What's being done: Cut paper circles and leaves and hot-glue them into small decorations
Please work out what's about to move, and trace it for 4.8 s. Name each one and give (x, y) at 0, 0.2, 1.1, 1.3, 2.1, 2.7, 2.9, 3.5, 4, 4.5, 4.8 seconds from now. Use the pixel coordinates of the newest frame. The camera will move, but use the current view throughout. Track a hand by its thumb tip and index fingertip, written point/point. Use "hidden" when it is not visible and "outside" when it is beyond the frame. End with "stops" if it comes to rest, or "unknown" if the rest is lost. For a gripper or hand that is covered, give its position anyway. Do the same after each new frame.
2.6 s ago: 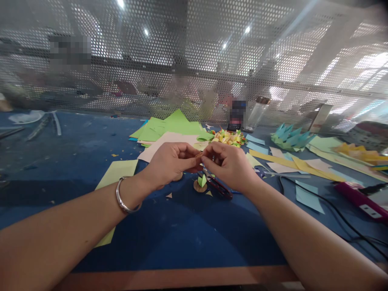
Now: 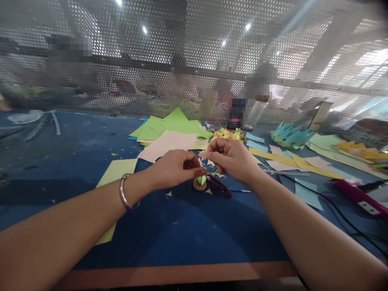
green paper leaf cluster: (201, 180) (203, 179) (198, 149) (200, 149) (189, 157) (188, 159) (188, 158) (186, 160) stops
small pale pink paper petal: (202, 154) (201, 154) (201, 146) (200, 148) (193, 155) (192, 157) (191, 158) (190, 159) (192, 161) stops
left hand: (209, 172)/(200, 174) (208, 186)/(201, 182) (200, 156)/(197, 151) (203, 149)/(195, 147) (191, 154)/(188, 154) (193, 155)/(187, 155) (193, 156)/(185, 156) (193, 157)/(182, 158) (192, 160)/(182, 159) (193, 160)/(179, 160) (193, 160)/(177, 162)
right hand: (203, 157)/(211, 159) (204, 154)/(212, 156) (207, 158)/(207, 158) (207, 157)/(207, 157) (196, 162)/(197, 164) (195, 162)/(198, 164) (194, 163)/(197, 166) (193, 163)/(196, 164) (195, 162)/(198, 164) (191, 163)/(197, 166) (191, 165)/(195, 168)

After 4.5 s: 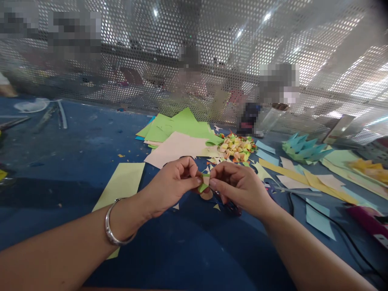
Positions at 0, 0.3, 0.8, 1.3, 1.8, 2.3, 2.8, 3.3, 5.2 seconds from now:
green paper leaf cluster: (204, 184) (203, 184) (203, 184) (205, 187) (205, 181) (205, 180) (206, 179) (202, 178) (204, 166)
dark blue hot glue gun: (268, 189) (268, 189) (268, 189) (268, 189) (268, 189) (268, 189) (268, 189) (268, 189) (280, 191)
left hand: (209, 180)/(194, 178) (209, 180)/(191, 179) (207, 180)/(193, 180) (211, 177)/(200, 172) (211, 183)/(199, 168) (210, 180)/(198, 168) (210, 181)/(194, 171) (209, 178)/(193, 168) (201, 170)/(199, 169)
right hand: (207, 184)/(212, 185) (207, 185)/(209, 186) (211, 184)/(211, 185) (213, 186)/(212, 188) (212, 183)/(213, 184) (210, 183)/(212, 185) (212, 183)/(211, 183) (211, 181)/(210, 184) (291, 198)/(291, 207)

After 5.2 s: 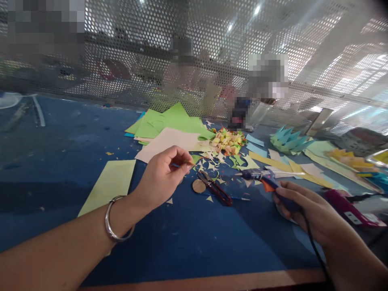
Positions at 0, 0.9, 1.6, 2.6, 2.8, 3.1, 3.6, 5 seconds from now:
green paper leaf cluster: (195, 161) (202, 166) (201, 164) (205, 171) (205, 171) (205, 170) (203, 166) (197, 174)
dark blue hot glue gun: (267, 181) (279, 161) (265, 168) (251, 187) (251, 187) (251, 188) (252, 186) hidden
left hand: (192, 165)/(190, 163) (198, 171)/(194, 170) (197, 170)/(193, 169) (198, 177)/(198, 178) (199, 178)/(198, 179) (198, 176)/(198, 177) (199, 173)/(196, 173) (203, 179)/(198, 175)
right hand: (276, 187)/(276, 195) (283, 176)/(272, 175) (257, 188)/(254, 192) (242, 201)/(248, 217) (242, 201)/(249, 217) (241, 201)/(250, 218) (242, 200)/(247, 215) (205, 180)/(207, 183)

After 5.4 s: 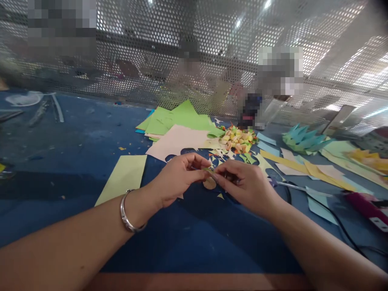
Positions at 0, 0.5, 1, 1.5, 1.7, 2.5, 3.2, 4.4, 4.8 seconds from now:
left hand: (214, 174)/(211, 168) (216, 172)/(209, 172) (219, 181)/(217, 176) (217, 180)/(211, 181) (218, 182)/(212, 182) (220, 169)/(210, 168) (219, 170)/(212, 170) (215, 172)/(212, 162) (210, 172)/(208, 161)
right hand: (216, 176)/(215, 181) (213, 182)/(213, 186) (219, 180)/(217, 184) (218, 180)/(218, 186) (219, 180)/(217, 186) (219, 180)/(218, 182) (216, 179)/(217, 183) (219, 177)/(221, 183) (225, 171)/(225, 178)

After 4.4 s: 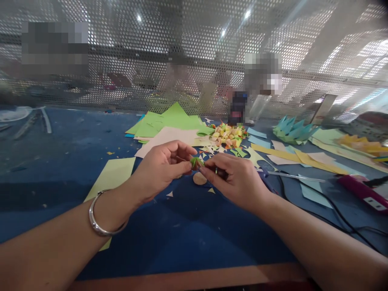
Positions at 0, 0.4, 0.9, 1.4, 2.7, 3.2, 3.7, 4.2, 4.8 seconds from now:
green paper leaf cluster: (196, 162) (194, 162) (194, 157) (192, 153) (201, 168) (202, 177) (203, 180) stops
dark blue hot glue gun: (264, 178) (257, 176) (250, 174) hidden (279, 165) (255, 184) (254, 187) (256, 188) (264, 185)
left hand: (198, 164)/(196, 156) (194, 165)/(192, 155) (193, 158)/(192, 150) (190, 154)/(188, 146) (197, 165)/(194, 162) (197, 175)/(197, 172) (197, 177)/(198, 175) (197, 177)/(199, 175) (199, 179)/(201, 178)
right hand: (204, 169)/(207, 175) (209, 163)/(211, 170) (250, 174)/(257, 178) unknown

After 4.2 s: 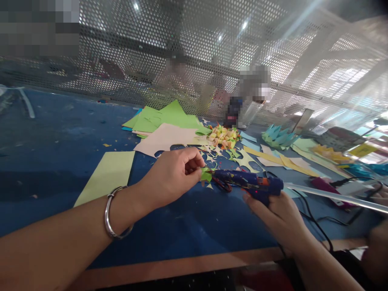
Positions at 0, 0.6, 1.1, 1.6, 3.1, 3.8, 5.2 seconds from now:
green paper leaf cluster: (206, 175) (207, 177) (207, 177) (207, 178) (208, 175) (206, 164) hidden
small pale pink paper petal: hidden hidden (204, 184) (204, 184) (206, 182) (205, 167) hidden
dark blue hot glue gun: (253, 183) (260, 180) (264, 170) hidden hidden (256, 174) (249, 172)
left hand: (201, 172)/(202, 171) (203, 174)/(204, 174) (203, 173)/(203, 171) (203, 174)/(204, 171) (206, 172)/(205, 171) (203, 161)/(200, 160) (201, 185)/(199, 183)
right hand: (245, 195)/(259, 214) (250, 194)/(261, 212) (256, 174)/(263, 184) unknown

